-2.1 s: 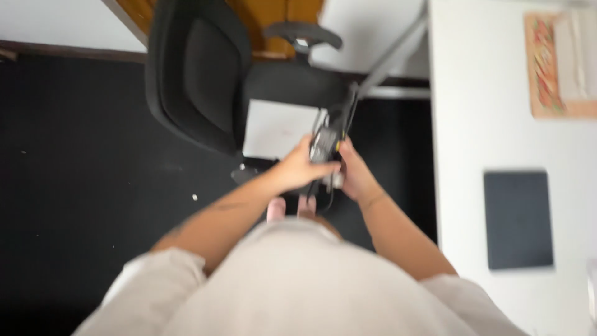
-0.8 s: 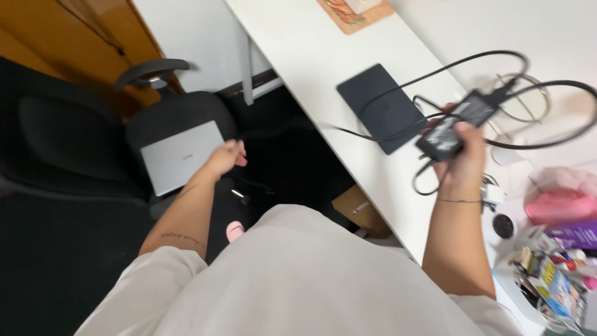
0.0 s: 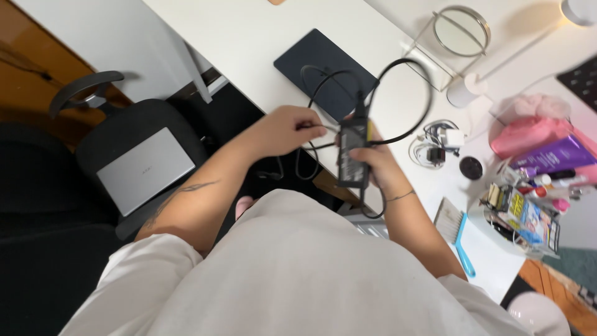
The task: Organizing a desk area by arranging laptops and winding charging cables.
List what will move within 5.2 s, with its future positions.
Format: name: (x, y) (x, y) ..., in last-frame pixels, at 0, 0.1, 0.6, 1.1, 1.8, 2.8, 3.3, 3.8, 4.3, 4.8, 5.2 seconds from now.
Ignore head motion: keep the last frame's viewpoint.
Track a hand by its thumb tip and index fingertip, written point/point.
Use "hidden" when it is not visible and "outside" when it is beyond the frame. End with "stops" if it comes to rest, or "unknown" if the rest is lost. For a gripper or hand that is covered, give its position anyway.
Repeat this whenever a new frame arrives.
black laptop charger with cable: (354, 151) (379, 140) (355, 126) (379, 117) (368, 113) (370, 122) (348, 92) (341, 90) (310, 80) (317, 87) (308, 80)
left hand: (323, 133)/(316, 136) (312, 124)/(306, 129) (316, 51)/(338, 34) (284, 8)/outside (325, 95)/(326, 80) (319, 66)/(327, 60) (341, 64)/(352, 66) (350, 95)/(349, 88) (324, 81)/(337, 77) (326, 103)/(334, 84) (311, 87)/(338, 70)
right hand: (353, 154)/(348, 118) (383, 141)/(377, 111) (356, 128)/(349, 107) (385, 120)/(378, 105) (366, 104)/(369, 80) (372, 103)/(353, 82) (333, 87)/(360, 75) (321, 90)/(351, 71) (335, 84)/(348, 72) (339, 75)/(350, 84) (375, 78)/(379, 87)

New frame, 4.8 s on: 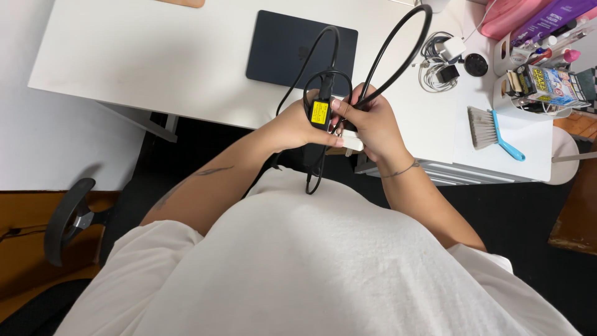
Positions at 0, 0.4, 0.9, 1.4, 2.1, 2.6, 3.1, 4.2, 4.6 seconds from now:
black laptop charger with cable: (319, 123) (304, 120) (335, 96) (336, 84) (357, 120) (401, 148) (370, 140) (384, 125) (417, 145)
left hand: (341, 139)/(332, 107) (317, 132)/(332, 94) (347, 122)/(381, 82) (348, 83)/(344, 44) (366, 127)/(365, 120) (416, 157)/(418, 152) (378, 125)/(378, 120) (406, 137)/(391, 121) (445, 172)/(437, 125)
right hand: (337, 101)/(354, 105) (374, 83)/(382, 89) (324, 105)/(317, 106) (373, 148)/(368, 144) (433, 143)/(431, 138) (430, 148)/(420, 140) (560, 91)/(539, 97) (462, 151)/(443, 140) (443, 123)/(429, 109)

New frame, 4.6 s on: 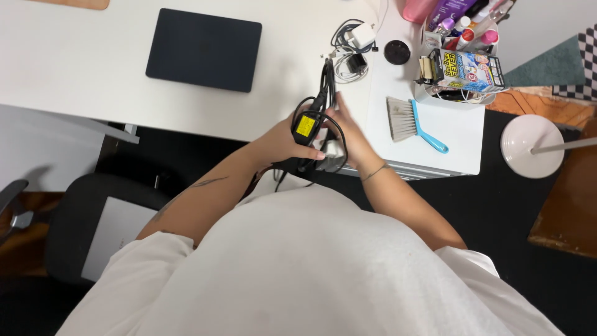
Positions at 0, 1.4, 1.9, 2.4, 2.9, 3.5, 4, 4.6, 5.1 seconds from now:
black laptop charger with cable: (309, 133) (314, 85) (325, 83) (326, 76) (319, 82) (324, 85) (328, 82) (364, 56) (364, 56)
left hand: (321, 158)/(323, 110) (309, 26)/(324, 40) (311, 34)/(327, 57) (297, 26)/(303, 38) (307, 75)/(298, 58) (303, 68)/(304, 57) (311, 85)/(304, 74) (304, 85)/(284, 73) (277, 181)/(266, 164)
right hand: (329, 108)/(335, 95) (310, 49)/(328, 42) (310, 61)/(336, 41) (314, 57)/(342, 33) (304, 57)/(337, 38) (332, 70)/(342, 68) (333, 72)/(344, 61) (322, 88)/(323, 80) (253, 134)/(235, 158)

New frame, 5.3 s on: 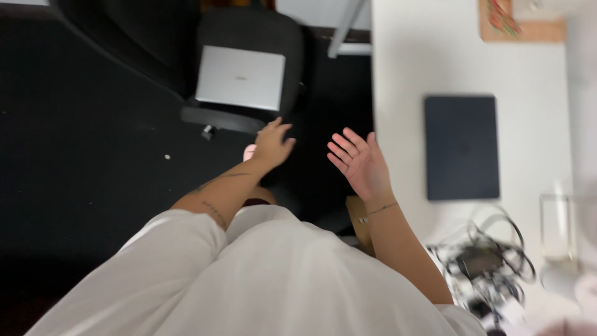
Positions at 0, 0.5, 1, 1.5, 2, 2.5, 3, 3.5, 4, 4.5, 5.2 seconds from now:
silver Acer laptop: (241, 78) (241, 78) (229, 71) (216, 70) (239, 7) outside outside outside outside outside outside
left hand: (292, 139)/(289, 124) (188, 106)/(187, 114) (195, 77)/(184, 71) (180, 69)/(170, 78) (183, 20)/(187, 34) outside outside outside outside outside outside
right hand: (375, 134)/(345, 130) (278, 120)/(274, 125) (267, 102)/(272, 108) (251, 87)/(259, 99) (291, 25)/(303, 38) (451, 12)/(447, 29) (480, 4)/(475, 17) outside outside outside outside

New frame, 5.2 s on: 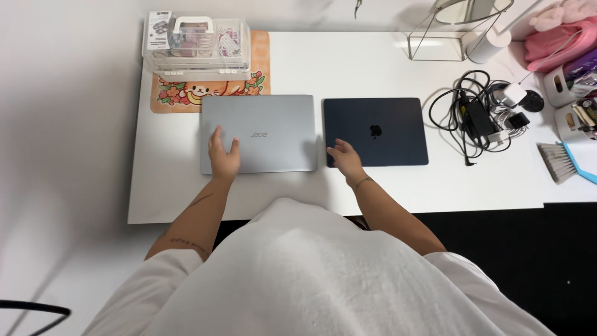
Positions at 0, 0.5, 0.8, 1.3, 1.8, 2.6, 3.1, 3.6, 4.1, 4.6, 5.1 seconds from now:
left hand: (237, 140)/(217, 126) (290, 162)/(276, 157) (316, 210)/(304, 201) (306, 318)/(289, 307) outside outside outside outside outside outside outside
right hand: (329, 149)/(337, 140) (392, 158)/(389, 147) (396, 173)/(385, 163) (355, 247)/(342, 236) outside outside outside outside outside outside outside

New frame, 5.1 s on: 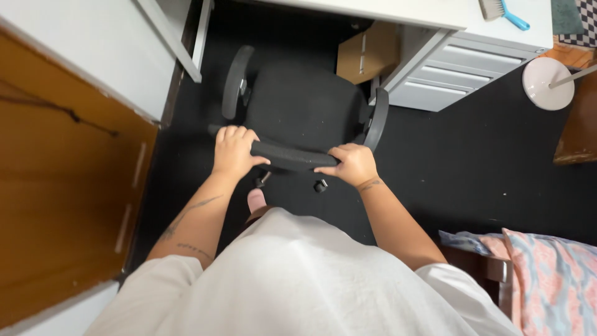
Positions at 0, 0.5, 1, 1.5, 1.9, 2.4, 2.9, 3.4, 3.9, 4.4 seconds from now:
black office chair: (300, 119) (289, 117) (286, 113) (290, 117) (287, 113) (289, 118) (283, 125) stops
left hand: (268, 162)/(256, 141) (256, 160)/(246, 141) (258, 159)/(247, 140) (262, 151)/(249, 132) (268, 150)/(253, 128) (267, 149)/(256, 124) outside outside (250, 26)/outside (253, 34)/outside
right hand: (319, 170)/(333, 155) (307, 168)/(322, 154) (313, 165)/(328, 148) (316, 158)/(331, 141) (325, 132)/(335, 143) (323, 134)/(332, 133) (406, 31)/(407, 14) (409, 25)/(413, 12) (348, 48)/(386, 8) (349, 42)/(388, 8)

